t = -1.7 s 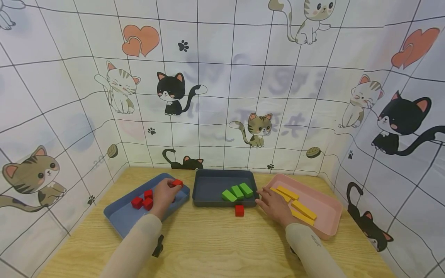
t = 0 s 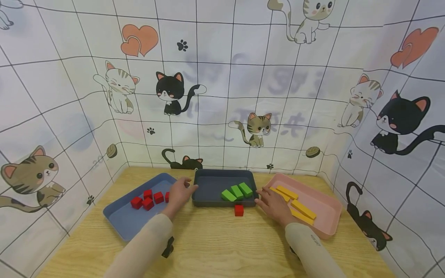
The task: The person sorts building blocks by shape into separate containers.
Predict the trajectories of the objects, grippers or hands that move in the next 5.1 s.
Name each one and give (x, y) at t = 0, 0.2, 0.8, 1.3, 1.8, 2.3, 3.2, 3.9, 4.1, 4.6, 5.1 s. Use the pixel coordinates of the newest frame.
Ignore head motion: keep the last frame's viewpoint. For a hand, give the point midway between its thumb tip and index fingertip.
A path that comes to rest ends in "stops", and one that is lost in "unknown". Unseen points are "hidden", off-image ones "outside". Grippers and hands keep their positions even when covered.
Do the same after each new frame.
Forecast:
red cube block: (238, 210) (238, 210) (238, 210) (238, 210) (238, 210) (242, 210) (242, 211) (239, 211) (237, 210) (225, 200) (208, 190)
left hand: (197, 183) (201, 184) (215, 193) (228, 203) (238, 210) (243, 217) (242, 213) (240, 212) (237, 211) (226, 200) (209, 191)

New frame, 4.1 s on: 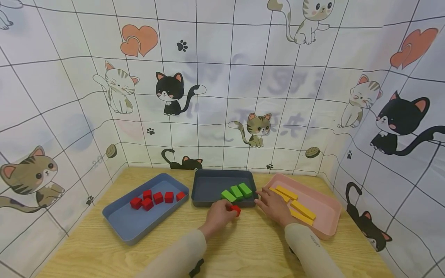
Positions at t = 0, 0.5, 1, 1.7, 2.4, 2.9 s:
red cube block: (236, 210) (225, 200) (208, 191) (176, 187) (159, 198) hidden
left hand: (237, 211) (226, 200) (209, 191) (177, 188) (159, 198) unknown

